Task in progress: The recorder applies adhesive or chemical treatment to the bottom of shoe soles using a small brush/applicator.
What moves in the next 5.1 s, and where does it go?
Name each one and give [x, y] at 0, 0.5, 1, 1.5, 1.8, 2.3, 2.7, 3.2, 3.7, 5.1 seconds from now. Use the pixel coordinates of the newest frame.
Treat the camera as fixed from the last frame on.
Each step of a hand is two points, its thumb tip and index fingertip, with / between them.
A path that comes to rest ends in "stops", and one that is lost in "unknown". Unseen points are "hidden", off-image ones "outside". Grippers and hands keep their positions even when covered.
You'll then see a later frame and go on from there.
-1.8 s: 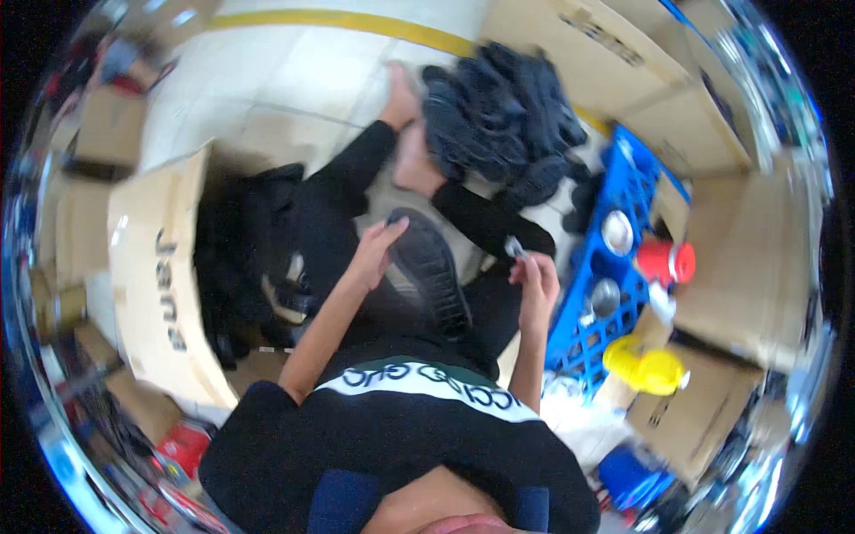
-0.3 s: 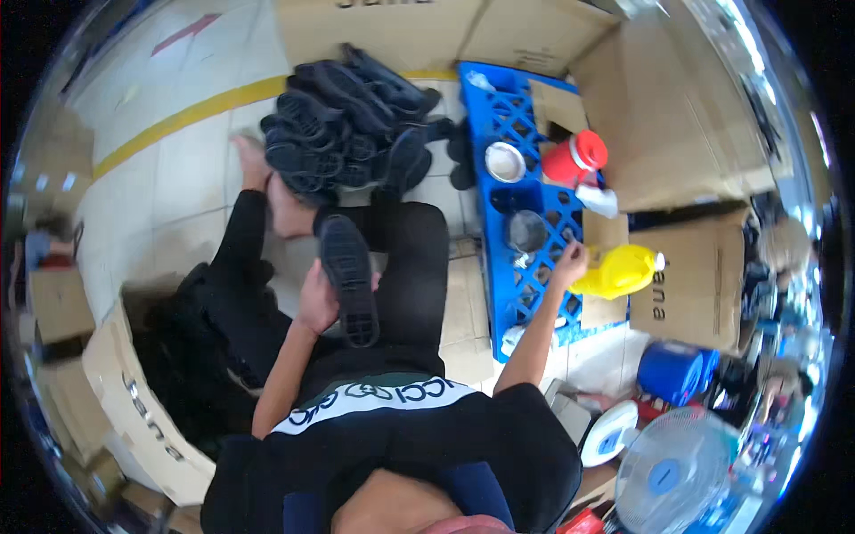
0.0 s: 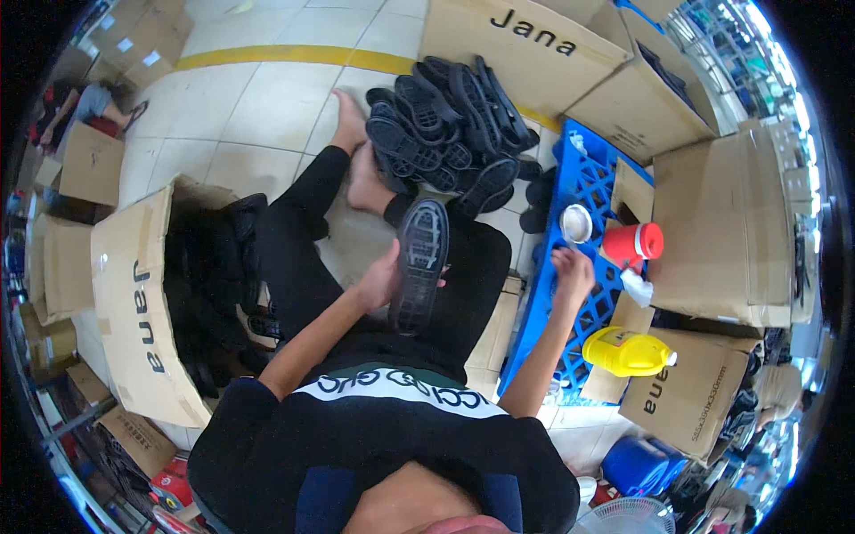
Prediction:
small metal applicator with swab tip: [570, 248] [423, 192] [388, 282] [401, 181] [396, 167] [409, 169] [400, 260] [357, 236] [366, 289] [465, 281]
black rubber shoe sole: [419, 266] [404, 253] [381, 229] [392, 239] [388, 242] [387, 235] [368, 216] [352, 215] [334, 209] [433, 176]
left hand: [394, 234]/[438, 248] [375, 225]/[423, 232] [346, 204]/[394, 202] [352, 206]/[409, 214] [354, 210]/[410, 220] [353, 208]/[405, 215] [329, 195]/[379, 192] [309, 196]/[360, 186] [291, 191]/[343, 180] [421, 140]/[441, 144]
right hand: [574, 255]/[566, 254] [438, 195]/[430, 201] [400, 282]/[400, 276] [422, 205]/[419, 190] [423, 191]/[413, 170] [427, 193]/[426, 180] [422, 278]/[418, 266] [373, 251]/[368, 239] [396, 307]/[379, 292] [473, 293]/[470, 289]

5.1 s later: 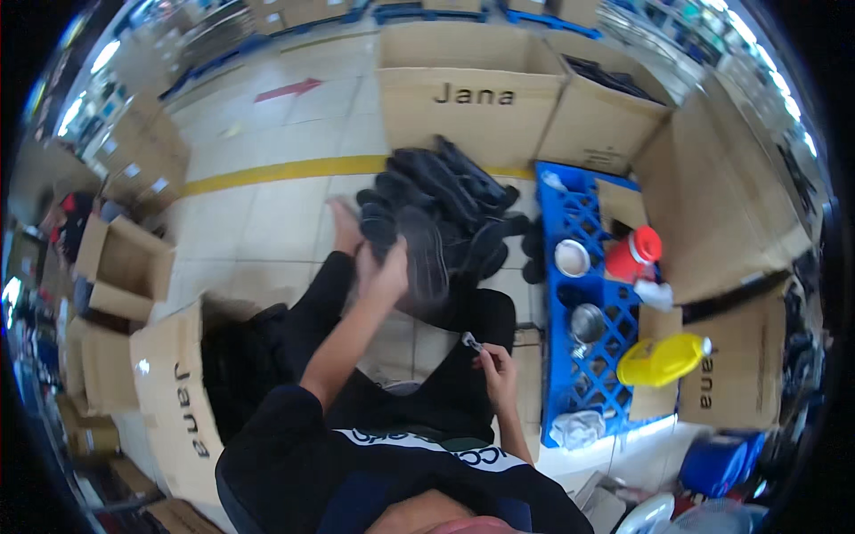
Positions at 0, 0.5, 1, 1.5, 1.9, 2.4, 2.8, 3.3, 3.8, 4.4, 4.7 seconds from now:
small metal applicator with swab tip: [473, 343] [485, 342] [506, 332] [501, 331] [503, 334] [500, 337] [505, 333] [533, 327] [588, 331] [600, 341] [602, 325]
black rubber shoe sole: hidden hidden hidden hidden hidden hidden [259, 364] [341, 312] [395, 337] [386, 333] [395, 332]
left hand: [403, 229]/[422, 228] [367, 253]/[373, 251] [271, 366]/[258, 360] [299, 383]/[298, 393] [256, 389]/[260, 392] [275, 382]/[253, 386] [273, 378]/[267, 383] [337, 322]/[350, 311] [383, 334]/[400, 334] [375, 332]/[391, 330] [372, 326]/[404, 332]
right hand: [483, 352]/[480, 349] [497, 350]/[491, 348] [515, 340]/[509, 336] [511, 335]/[510, 330] [512, 340]/[506, 334] [507, 341]/[507, 339] [515, 341]/[513, 338] [547, 334]/[543, 338] [590, 331]/[591, 330] [605, 339]/[607, 342] [603, 325]/[601, 330]

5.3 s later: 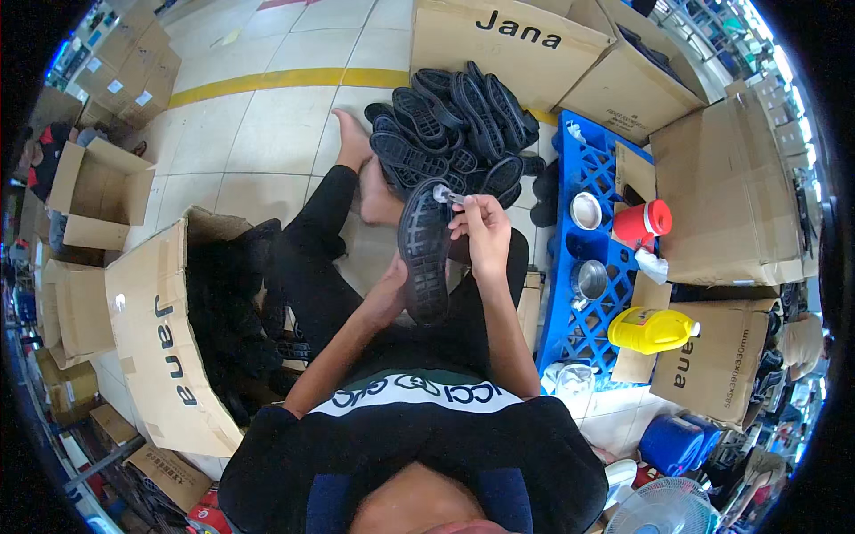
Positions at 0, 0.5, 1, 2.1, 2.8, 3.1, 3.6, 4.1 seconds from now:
small metal applicator with swab tip: [449, 196] [409, 260] [424, 197] [420, 158] [432, 259] [411, 272] [389, 248] [398, 216]
black rubber shoe sole: [426, 251] [422, 242] [400, 226] [405, 233] [392, 206] [387, 203] [377, 210] [395, 212]
left hand: [402, 257]/[427, 242] [389, 243]/[414, 236] [368, 228]/[406, 220] [376, 234]/[406, 216] [371, 214]/[385, 188] [365, 212]/[381, 187] [350, 215]/[369, 193] [363, 216]/[384, 196]
right hand: [471, 197]/[461, 204] [418, 255]/[421, 248] [441, 212]/[442, 203] [432, 171]/[432, 162] [447, 270]/[447, 266] [428, 277]/[426, 267] [422, 274]/[404, 258] [429, 245]/[414, 227]

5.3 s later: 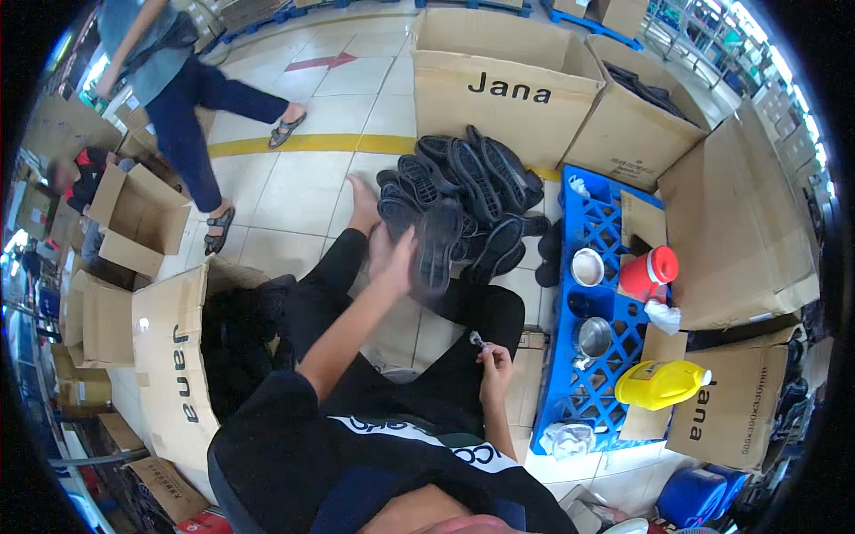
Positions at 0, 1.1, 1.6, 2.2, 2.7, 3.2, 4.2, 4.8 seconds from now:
small metal applicator with swab tip: [480, 342] [496, 302] [497, 300] [504, 313] [598, 357] [607, 342] [604, 341] [372, 262]
black rubber shoe sole: hidden hidden [286, 412] [277, 353] [309, 282] [291, 344] [292, 342] [361, 308]
left hand: [410, 227]/[439, 234] [308, 375]/[296, 382] [311, 385]/[308, 389] [272, 332]/[268, 319] [277, 277]/[257, 264] [269, 371]/[267, 365] [284, 347]/[295, 337] [325, 302]/[375, 299]
right hand: [488, 347]/[488, 345] [501, 309]/[508, 298] [504, 307]/[501, 299] [516, 324]/[511, 318] [602, 358]/[602, 360] [608, 340]/[610, 341] [621, 334]/[622, 336] [396, 264]/[390, 270]

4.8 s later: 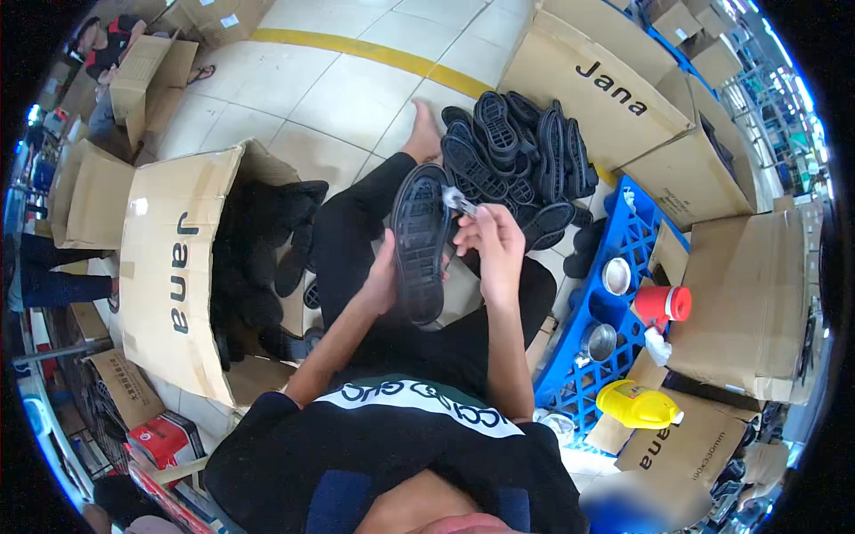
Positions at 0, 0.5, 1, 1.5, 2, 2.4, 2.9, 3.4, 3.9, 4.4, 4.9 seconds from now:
small metal applicator with swab tip: [460, 202] [452, 188] [428, 220] [415, 292] [429, 158] [447, 167] [434, 268] [407, 249] [415, 284] [427, 265] [437, 299]
black rubber shoe sole: [421, 244] [425, 249] [427, 252] [401, 222] [417, 234] [420, 232] [398, 211] [398, 213] [397, 213] [407, 217] [421, 233]
left hand: [383, 226]/[438, 240] [390, 234]/[442, 246] [391, 234]/[441, 246] [360, 206]/[421, 216] [376, 211]/[438, 224] [386, 212]/[439, 225] [362, 197]/[418, 200] [358, 196]/[416, 196] [359, 195]/[414, 198] [368, 196]/[425, 202] [393, 209]/[439, 226]
right hand: [486, 214]/[474, 217] [474, 193]/[462, 199] [443, 221]/[443, 222] [429, 291]/[430, 282] [450, 185]/[445, 166] [456, 187]/[458, 175] [446, 280]/[449, 274] [418, 262]/[418, 249] [444, 301]/[430, 293] [454, 289]/[444, 279] [458, 313]/[456, 308]

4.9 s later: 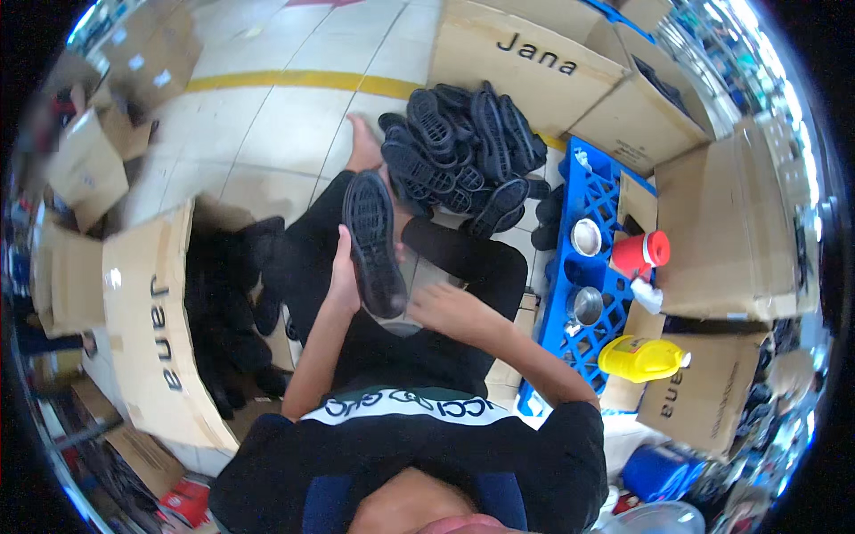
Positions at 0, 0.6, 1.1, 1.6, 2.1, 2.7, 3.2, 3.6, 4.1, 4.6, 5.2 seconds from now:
small metal applicator with swab tip: [402, 304] [490, 306] [514, 301] [521, 301] [518, 302] [574, 331] [586, 314] [594, 312] [604, 310] [615, 307] [417, 203]
black rubber shoe sole: hidden hidden hidden [297, 382] [292, 387] [275, 341] [247, 351] [342, 311] [351, 307] [296, 309] [396, 253]
left hand: [341, 228]/[389, 233] [423, 115]/[438, 125] [269, 301]/[273, 292] [339, 332]/[311, 340] [305, 388]/[294, 376] [304, 358]/[291, 348] [265, 346]/[278, 341] [341, 328]/[355, 320] [364, 350]/[355, 329] [288, 309]/[321, 288] [360, 254]/[416, 255]
right hand: [427, 313]/[423, 309] [493, 318]/[487, 319] [519, 309]/[510, 309] [527, 309]/[516, 308] [525, 311]/[513, 309] [581, 329]/[580, 334] [588, 314]/[592, 316] [603, 277]/[604, 272] [581, 253]/[584, 252] [612, 307]/[611, 311] [448, 202]/[438, 204]

